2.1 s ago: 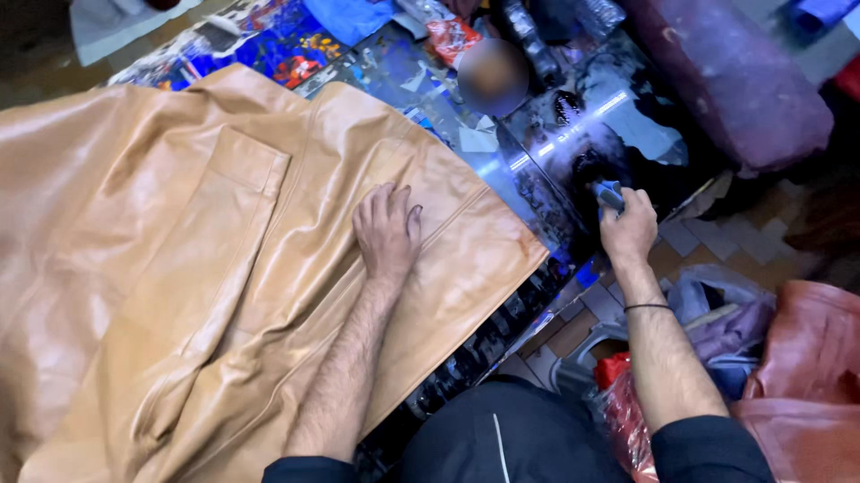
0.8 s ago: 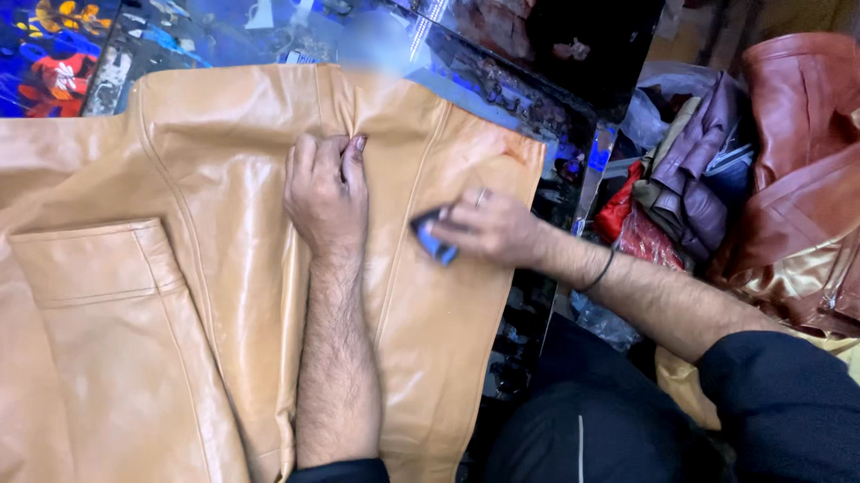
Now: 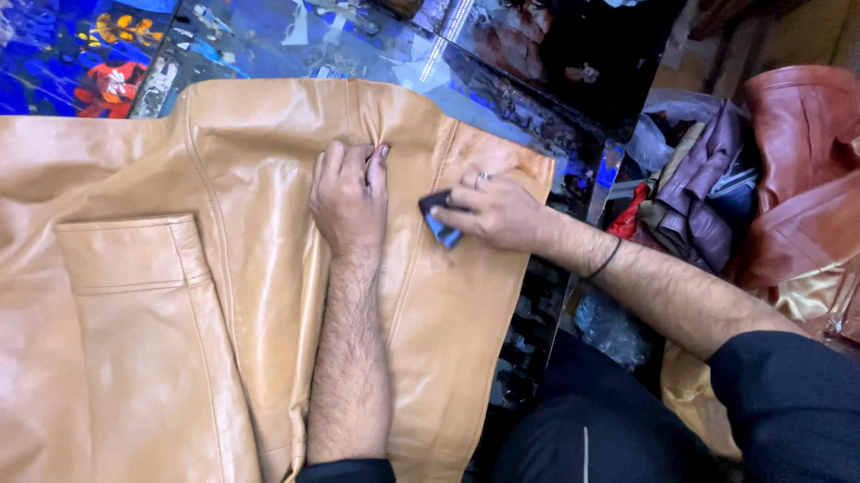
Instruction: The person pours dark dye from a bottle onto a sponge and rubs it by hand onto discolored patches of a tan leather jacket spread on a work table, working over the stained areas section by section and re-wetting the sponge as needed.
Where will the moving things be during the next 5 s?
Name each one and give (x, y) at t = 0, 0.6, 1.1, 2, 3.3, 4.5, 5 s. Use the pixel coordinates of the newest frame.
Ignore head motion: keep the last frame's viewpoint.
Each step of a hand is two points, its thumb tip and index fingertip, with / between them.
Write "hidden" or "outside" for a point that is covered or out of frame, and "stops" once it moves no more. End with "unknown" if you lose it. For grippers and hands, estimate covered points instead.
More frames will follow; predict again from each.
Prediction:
blue sponge with dark dye-stained end: (439, 219) (549, 215) (477, 295) (546, 208) (567, 276) (539, 280) (490, 282)
left hand: (385, 150)/(371, 152) (416, 171)/(405, 165) (419, 171)/(412, 169) (420, 168)/(413, 167) (420, 163)/(406, 149) (397, 253)/(368, 245) (392, 259)/(383, 259)
right hand: (474, 201)/(451, 194) (560, 236)/(549, 213) (498, 273)/(484, 263) (558, 228)/(534, 217) (569, 279)/(575, 238) (549, 278)/(550, 239) (508, 301)/(479, 293)

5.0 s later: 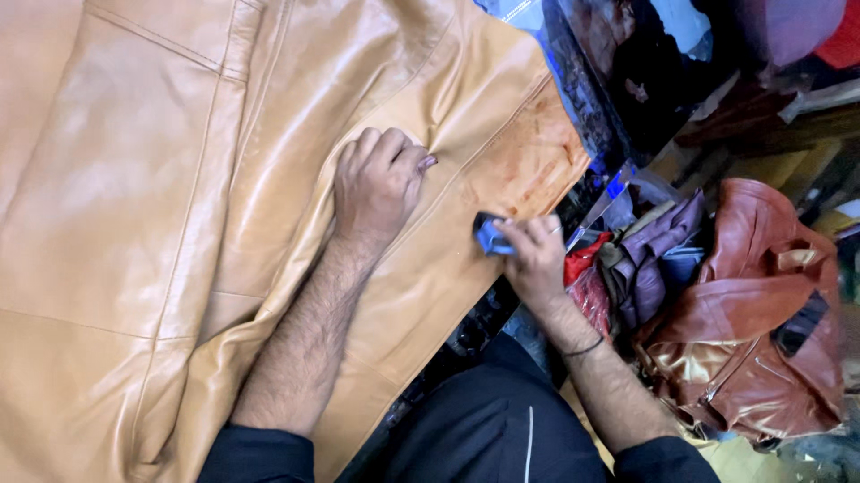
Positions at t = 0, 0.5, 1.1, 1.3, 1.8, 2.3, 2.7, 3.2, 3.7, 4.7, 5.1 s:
blue sponge with dark dye-stained end: (492, 235) (450, 224) (442, 214) (475, 212) (504, 248) (466, 270) (385, 329) (396, 274) (447, 276) (679, 82) outside
left hand: (428, 163)/(421, 157) (427, 164)/(419, 157) (422, 162)/(416, 154) (420, 167)/(415, 153) (378, 253)/(353, 224) (374, 234)/(385, 215) (372, 233)/(385, 203) (368, 229)/(378, 192) (362, 228)/(362, 195) (454, 275)/(419, 236) (455, 275)/(421, 240)
right hand: (498, 260)/(479, 239) (459, 240)/(444, 226) (450, 224)/(437, 214) (488, 218)/(475, 205) (505, 246)/(510, 226) (481, 282)/(467, 258) (404, 330)/(389, 321) (409, 283)/(396, 269) (462, 284)/(447, 268) (671, 82)/(691, 55) outside

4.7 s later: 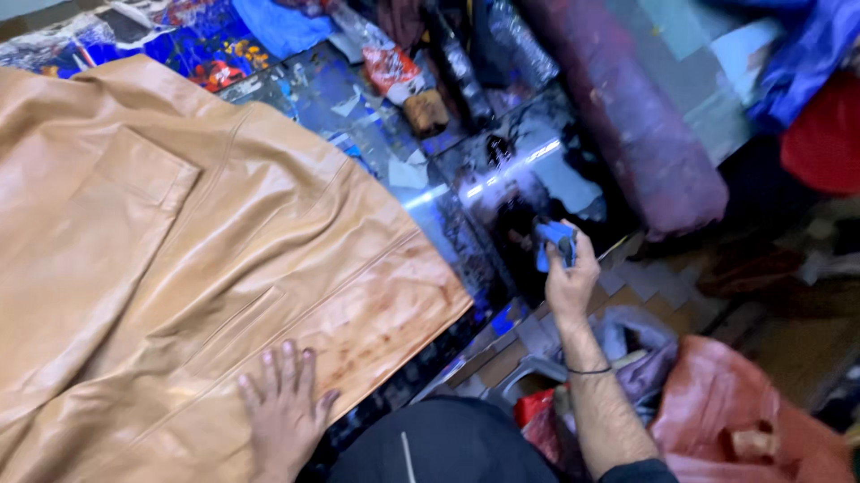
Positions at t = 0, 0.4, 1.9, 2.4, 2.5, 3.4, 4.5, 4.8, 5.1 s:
blue sponge with dark dye-stained end: (555, 244) (528, 159) (546, 221) (420, 339) (393, 350) (319, 424) (259, 455) (253, 442) (276, 464)
left hand: (334, 389)/(305, 347) (332, 390)/(305, 351) (261, 379)/(248, 356) (257, 332)/(242, 318) (259, 335)/(247, 322) (238, 343)/(231, 334) (247, 346)/(240, 336) stops
right hand: (548, 244)/(562, 224) (523, 154)/(531, 147) (542, 230)/(539, 222) (424, 341)/(421, 312) (402, 343)/(405, 319) (315, 439)/(309, 424) (262, 479)/(252, 467) (249, 469)/(244, 450) (281, 480)/(276, 462)

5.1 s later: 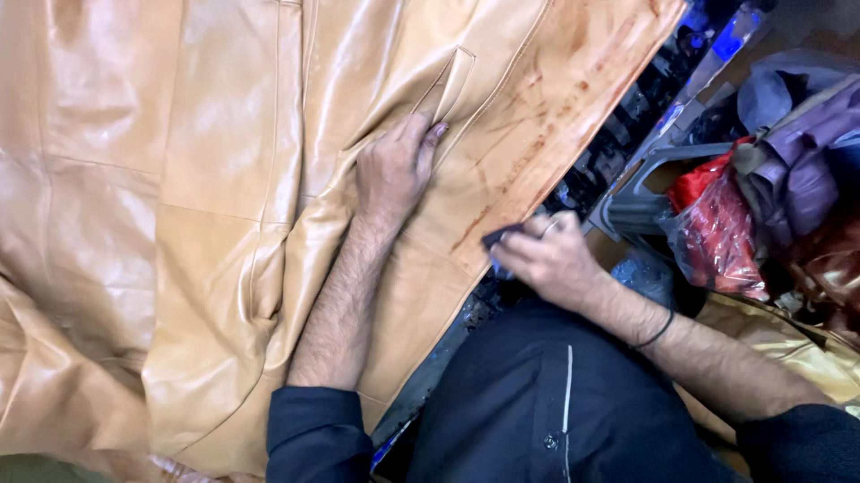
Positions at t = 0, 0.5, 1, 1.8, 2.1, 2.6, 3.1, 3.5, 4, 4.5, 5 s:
blue sponge with dark dye-stained end: (501, 250) (590, 143) (532, 138) (527, 128) (478, 149) (473, 173) (481, 135) (476, 197) (444, 177) (439, 183) (417, 208)
left hand: (442, 129)/(429, 121) (462, 131)/(442, 100) (450, 122)/(437, 100) (441, 117)/(432, 93) (434, 115)/(427, 91) (435, 115)/(427, 89) (436, 110)/(428, 86) (416, 154)/(402, 149) (416, 155)/(415, 136) stops
right hand: (513, 261)/(501, 248) (603, 156)/(586, 142) (531, 152)/(522, 141) (521, 141)/(512, 129) (485, 155)/(477, 152) (488, 184)/(479, 176) (490, 135)/(481, 130) (503, 173)/(486, 169) (449, 179)/(438, 172) (444, 199)/(431, 189) (427, 219)/(419, 212)

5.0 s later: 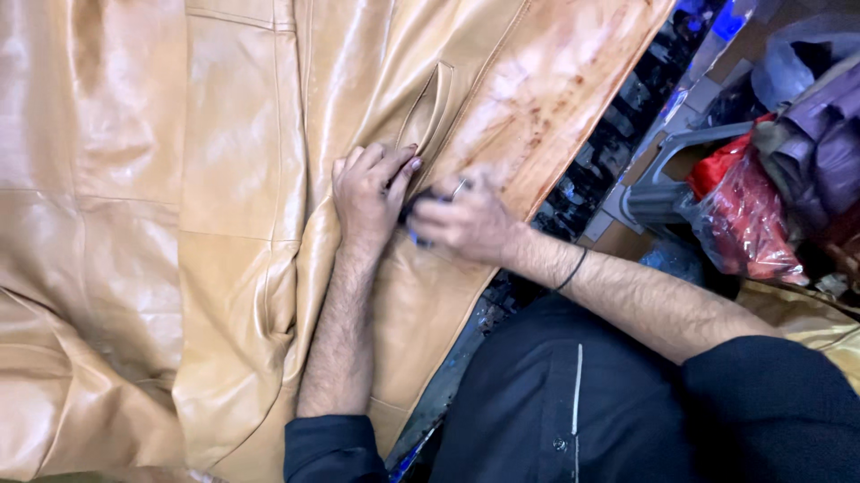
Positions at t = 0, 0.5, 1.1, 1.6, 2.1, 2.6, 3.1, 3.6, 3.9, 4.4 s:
blue sponge with dark dye-stained end: (419, 219) (408, 240) (463, 229) (440, 249) (453, 210) (460, 173) (481, 142) (473, 216) (442, 239) (437, 238)
left hand: (417, 164)/(413, 150) (415, 159)/(407, 147) (423, 153)/(415, 143) (420, 155)/(413, 144) (416, 152)/(413, 141) (417, 151)/(412, 140) (421, 147)/(412, 135) (488, 263)/(414, 236) (484, 263)/(395, 247) (482, 269)/(380, 242)
right hand: (430, 229)/(422, 223) (421, 241)/(412, 232) (473, 256)/(456, 246) (454, 244)/(444, 237) (467, 189)/(454, 183) (465, 188)/(451, 181) (495, 134)/(476, 134) (498, 198)/(468, 201) (460, 220)/(431, 229) (450, 225)/(424, 240)

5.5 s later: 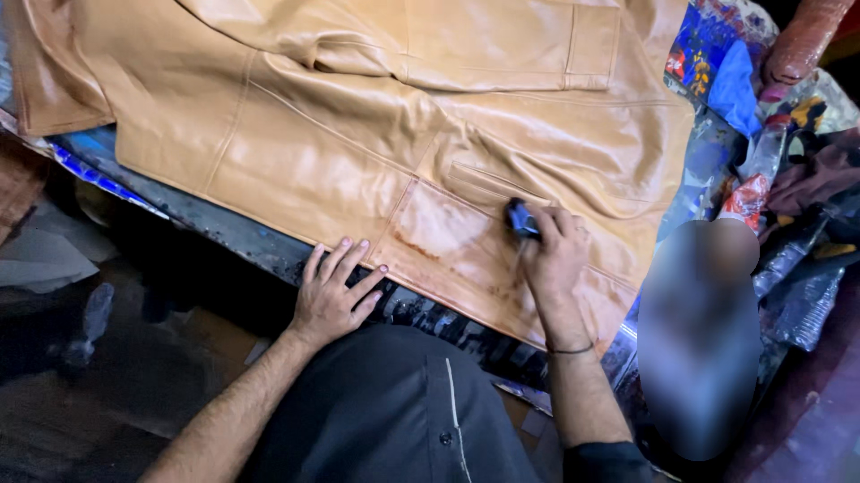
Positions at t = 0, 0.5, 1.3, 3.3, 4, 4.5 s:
blue sponge with dark dye-stained end: (521, 220) (618, 289) (586, 273) (780, 164) (631, 266) (606, 320)
tan leather jacket: (376, 114) (383, 98) (346, 173) (414, 169) (419, 173) (414, 179)
left hand: (378, 297)/(384, 267) (373, 253)/(383, 243) (380, 228)/(378, 212) (447, 172)/(451, 125) (452, 177)/(450, 120) (506, 334)/(542, 303)
right hand: (528, 238)/(526, 213) (634, 282)/(645, 275) (591, 273)/(605, 258) (828, 156)/(838, 145) (646, 271)/(662, 252) (625, 324)/(631, 299)

